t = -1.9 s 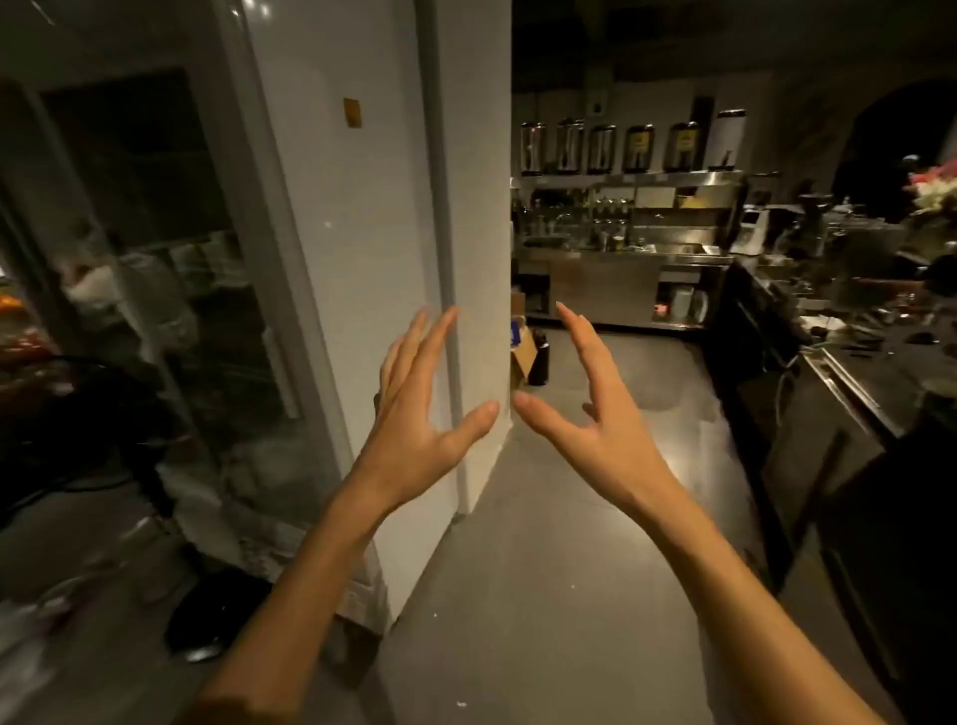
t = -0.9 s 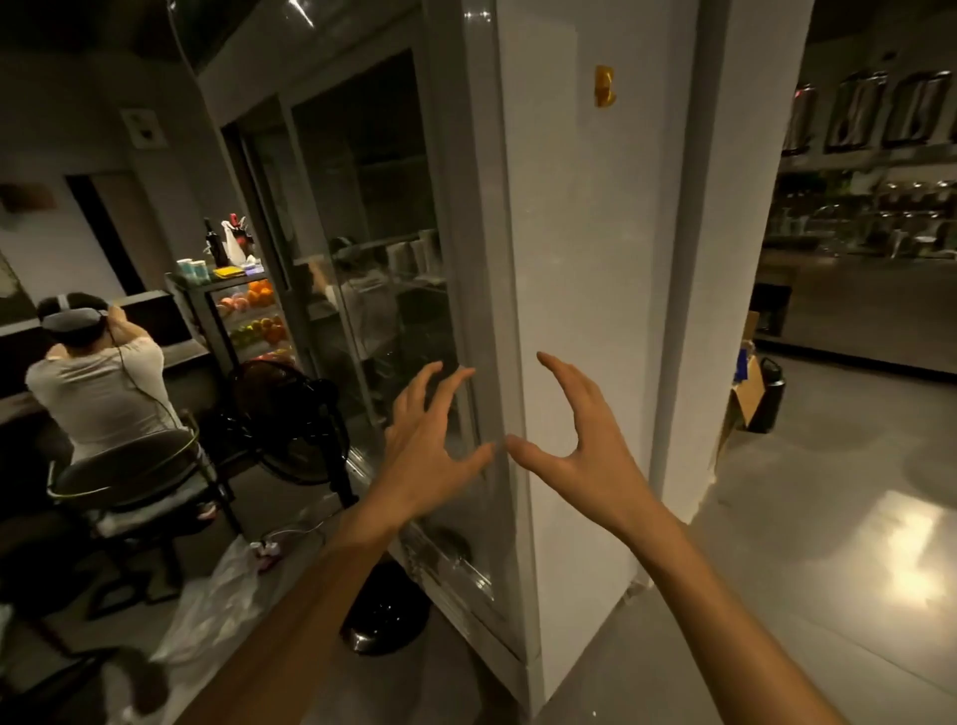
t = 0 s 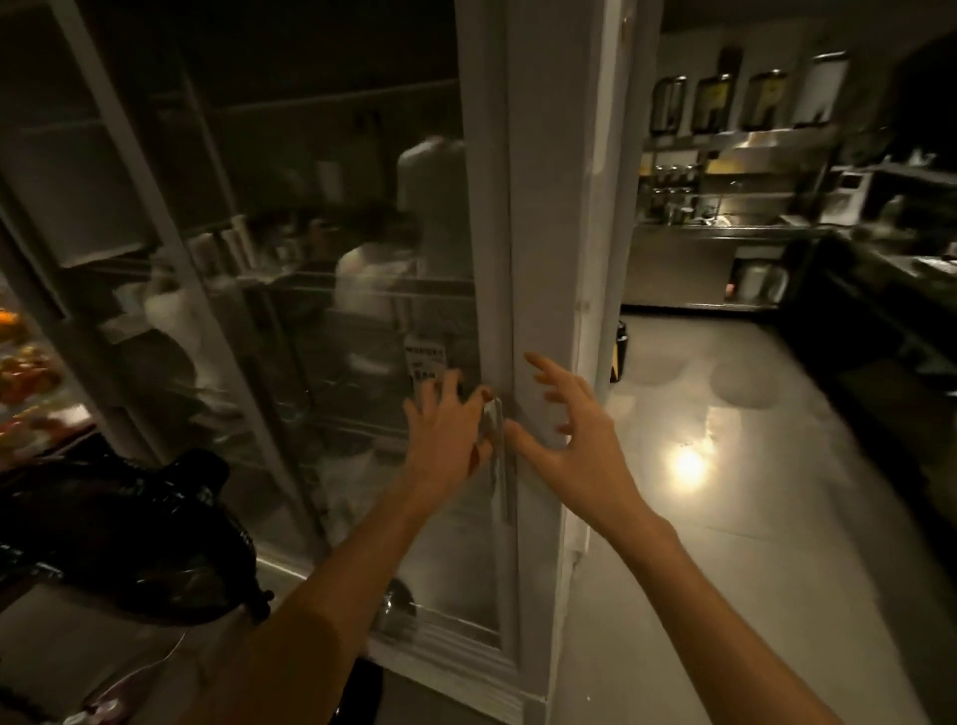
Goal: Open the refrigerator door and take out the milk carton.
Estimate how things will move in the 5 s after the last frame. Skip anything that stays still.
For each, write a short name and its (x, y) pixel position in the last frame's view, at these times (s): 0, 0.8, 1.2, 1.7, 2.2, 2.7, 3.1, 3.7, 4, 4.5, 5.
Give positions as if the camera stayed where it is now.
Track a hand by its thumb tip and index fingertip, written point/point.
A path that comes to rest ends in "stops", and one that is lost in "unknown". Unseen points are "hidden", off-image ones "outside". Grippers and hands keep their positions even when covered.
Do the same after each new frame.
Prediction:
glass sliding refrigerator door: (359, 306) (317, 296) (256, 293) (182, 289) (187, 257) stops
white and green milk carton: (426, 374) (426, 374) (426, 374) (426, 374) (426, 374) (426, 374) (429, 367) (439, 379) (446, 384) (439, 373) (412, 381)
small white screw cap: hidden hidden hidden hidden hidden hidden hidden hidden hidden (418, 322) (381, 316)
left hand: (488, 435)/(484, 390) (488, 419)/(485, 372) (408, 422)/(410, 386) (367, 418)/(360, 380) (443, 394)/(445, 335) (446, 407)/(457, 341) (429, 385)/(429, 332) (414, 371)/(413, 314) (427, 381)/(420, 312) (432, 376)/(426, 306) (402, 379)/(402, 296)
right hand: (503, 422)/(534, 351) (488, 402)/(513, 354) (459, 398)/(474, 346) (415, 385)/(431, 332) (426, 358)/(439, 333) (425, 330)/(449, 308) (436, 340)/(443, 319) (426, 361)/(449, 339) (433, 365)/(455, 340) (430, 353)/(451, 314) (396, 350)/(416, 296)

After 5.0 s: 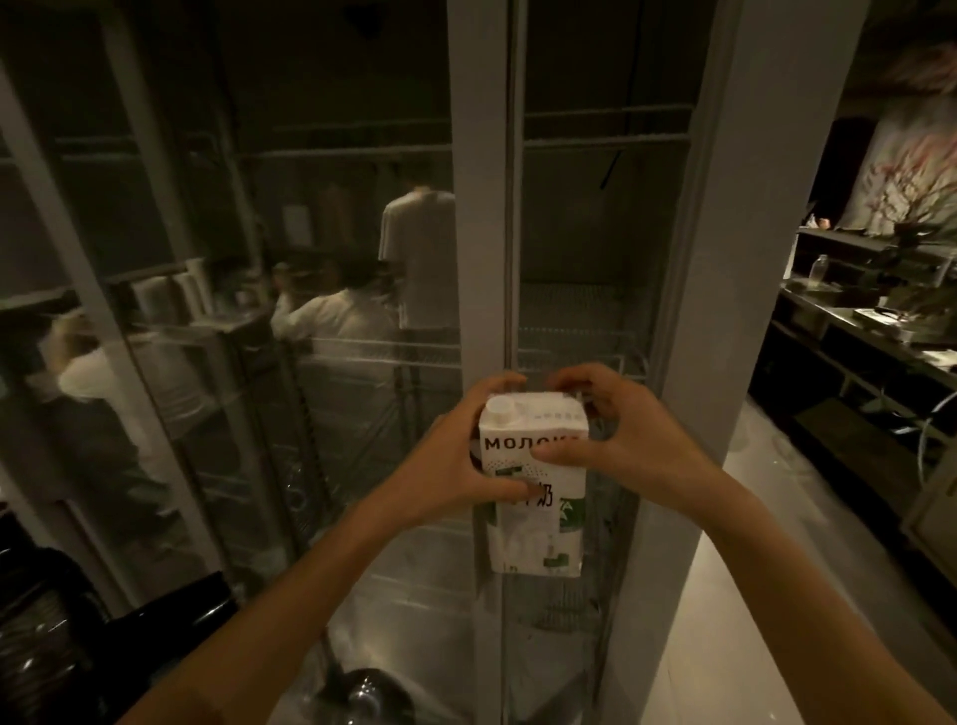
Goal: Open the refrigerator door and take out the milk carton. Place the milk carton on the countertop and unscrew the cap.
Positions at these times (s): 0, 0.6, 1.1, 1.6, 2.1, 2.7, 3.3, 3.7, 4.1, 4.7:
glass sliding refrigerator door: (299, 366) (363, 371) (396, 374) (417, 377) (417, 377) hidden hidden hidden hidden hidden
white and green milk carton: (534, 484) (523, 497) (550, 503) (732, 563) outside hidden hidden hidden hidden hidden
small white screw cap: (502, 407) (496, 415) (523, 415) (700, 434) outside hidden hidden hidden hidden hidden
left hand: (530, 485)/(522, 380) (522, 503)/(496, 362) (550, 509)/(529, 362) (718, 556)/(723, 378) outside unknown
right hand: (536, 454)/(548, 383) (552, 416)/(585, 339) (575, 416)/(613, 344) (750, 532)/(768, 434) outside unknown

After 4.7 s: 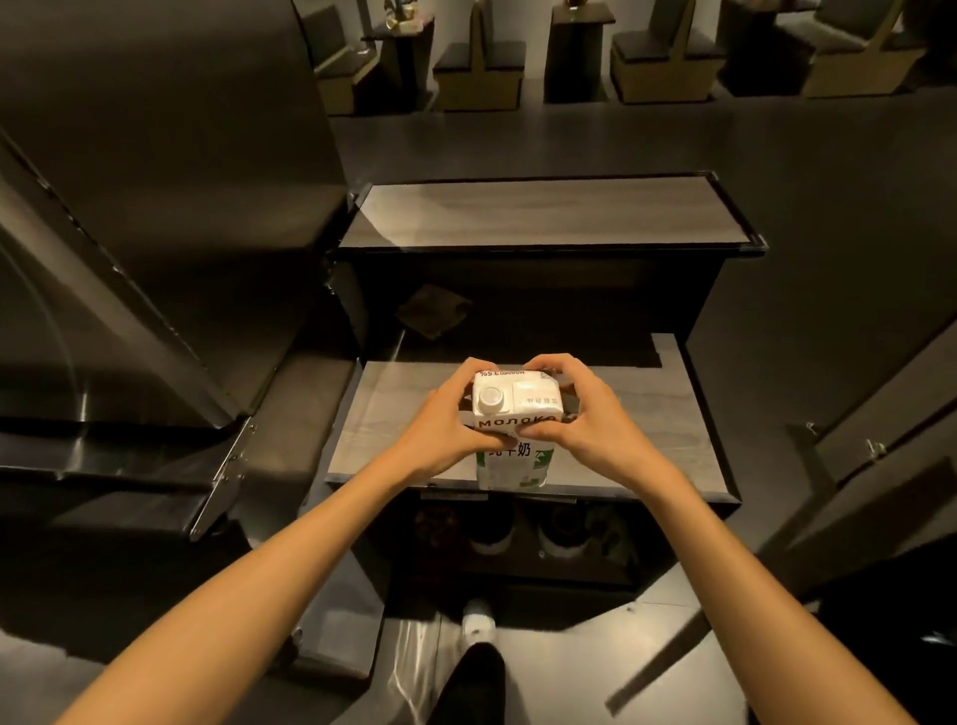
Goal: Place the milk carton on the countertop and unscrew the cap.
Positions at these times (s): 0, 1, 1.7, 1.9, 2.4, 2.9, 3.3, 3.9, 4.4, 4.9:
white and green milk carton: (516, 431) (497, 393) stops
small white screw cap: (490, 398) (486, 379) (486, 372) stops
left hand: (514, 441)/(503, 376) (496, 405)/(491, 364) stops
right hand: (520, 431)/(528, 368) (502, 394)/(509, 355) (478, 379)/(489, 360) (479, 374)/(490, 359) (480, 377)/(483, 363) (478, 376)/(489, 354) (479, 380)/(475, 351) (484, 384)/(474, 362) (485, 385)/(479, 360) (475, 376)/(472, 358)

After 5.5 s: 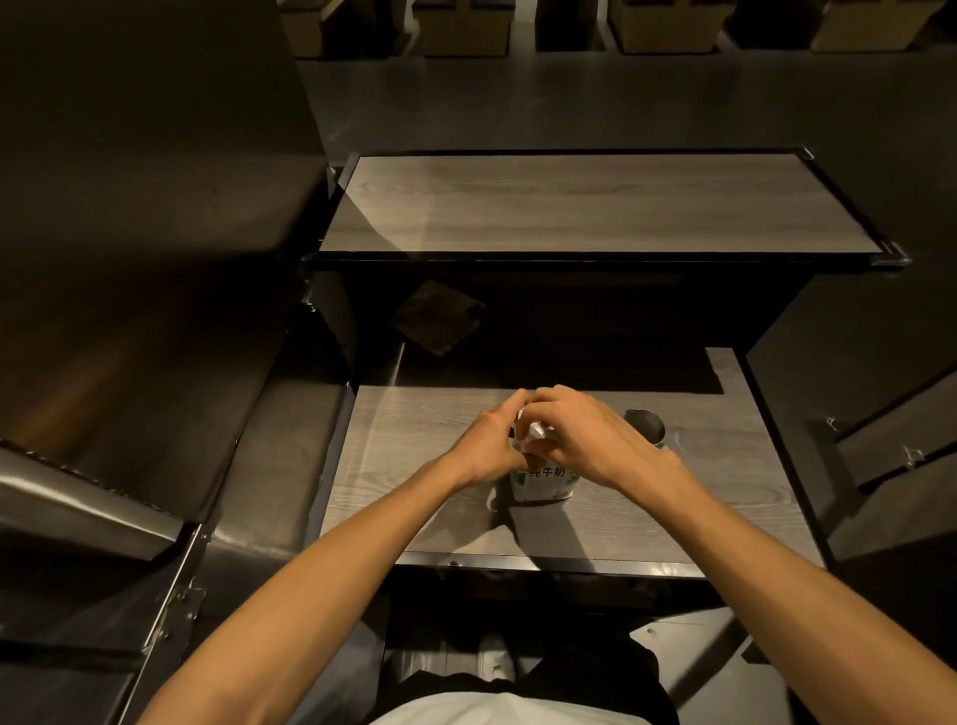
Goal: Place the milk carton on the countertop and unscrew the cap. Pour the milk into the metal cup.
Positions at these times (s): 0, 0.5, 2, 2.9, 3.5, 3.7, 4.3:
white and green milk carton: (541, 456) (552, 451) (554, 447) (553, 449) (564, 422) (585, 403) (657, 378)
small white screw cap: (537, 431) (574, 406) (599, 484) stops
left hand: (540, 461)/(544, 401) (539, 463)/(538, 412) (540, 460)/(536, 414) (541, 462)/(535, 415) (548, 434)/(550, 385) (568, 409)/(575, 356) (716, 433)/(627, 316)
right hand: (525, 450)/(518, 432) (569, 411)/(561, 397) (588, 488)/(596, 476) (600, 492)/(595, 468) (571, 473)/(601, 396) (575, 450)/(602, 380) (642, 443)/(687, 395)

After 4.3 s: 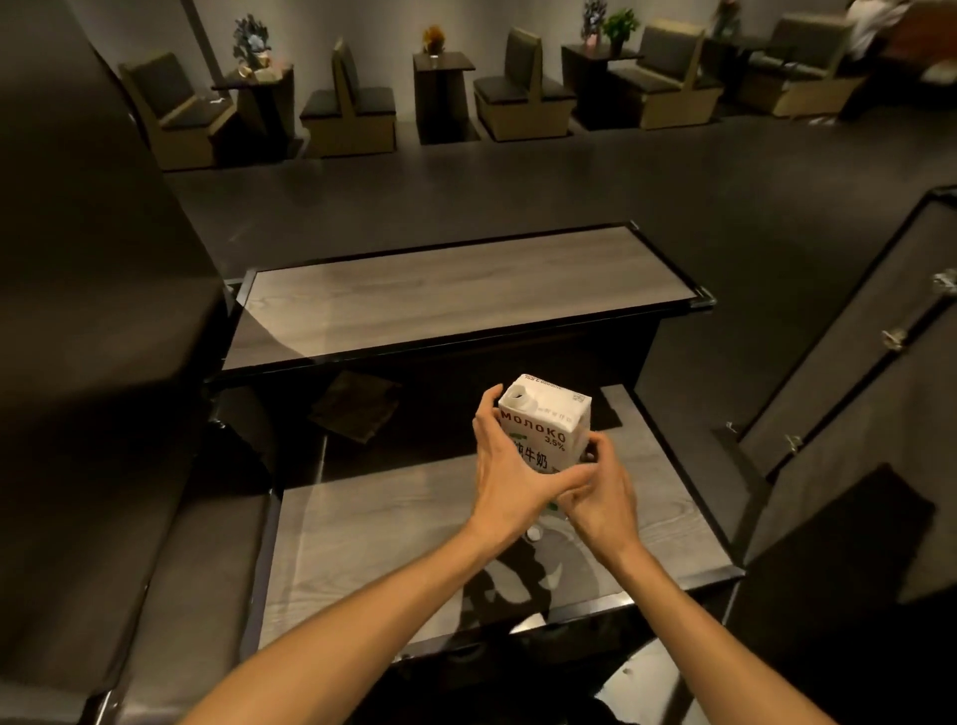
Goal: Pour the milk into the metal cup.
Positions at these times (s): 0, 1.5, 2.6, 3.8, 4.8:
white and green milk carton: (544, 433) (633, 507) (612, 494) (605, 502) (610, 502)
left hand: (594, 473)/(507, 387) (646, 577)/(602, 481) (627, 518)/(575, 467) (610, 525)/(569, 489) (604, 518)/(572, 494)
right hand: (547, 492)/(574, 442) (599, 571)/(635, 480) (607, 544)/(638, 467) (591, 545)/(623, 468) (598, 541)/(620, 460)

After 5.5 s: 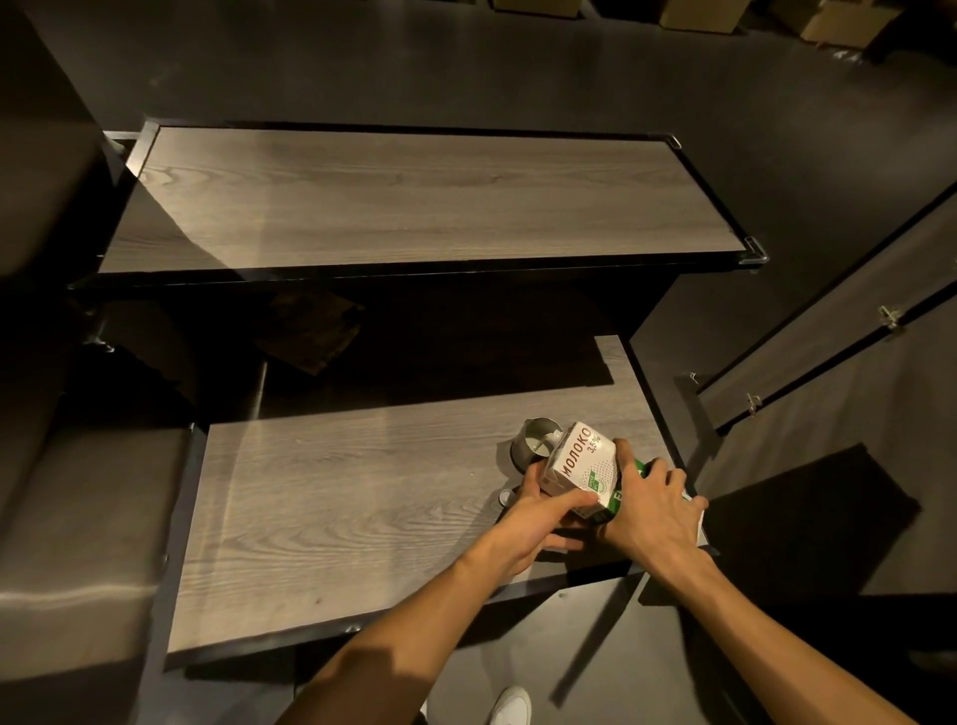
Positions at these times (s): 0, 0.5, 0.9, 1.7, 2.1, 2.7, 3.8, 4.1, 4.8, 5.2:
white and green milk carton: (604, 480) (605, 480) (605, 480) (607, 482) (605, 479) (604, 480) (604, 479) (601, 478) (599, 465) (610, 447)
left hand: (597, 503)/(557, 462) (596, 503)/(559, 464) (595, 503)/(559, 463) (601, 505)/(566, 465) (598, 503)/(566, 465) (594, 503)/(568, 467) (594, 502)/(567, 467) (593, 501)/(561, 459) (601, 501)/(562, 439) (623, 491)/(585, 423)
right hand: (586, 523)/(623, 435) (591, 526)/(624, 436) (590, 525)/(625, 435) (590, 527)/(627, 435) (589, 528)/(623, 433) (584, 525)/(621, 431) (584, 527)/(622, 433) (584, 526)/(625, 434) (586, 520)/(635, 435) (593, 504)/(646, 424)

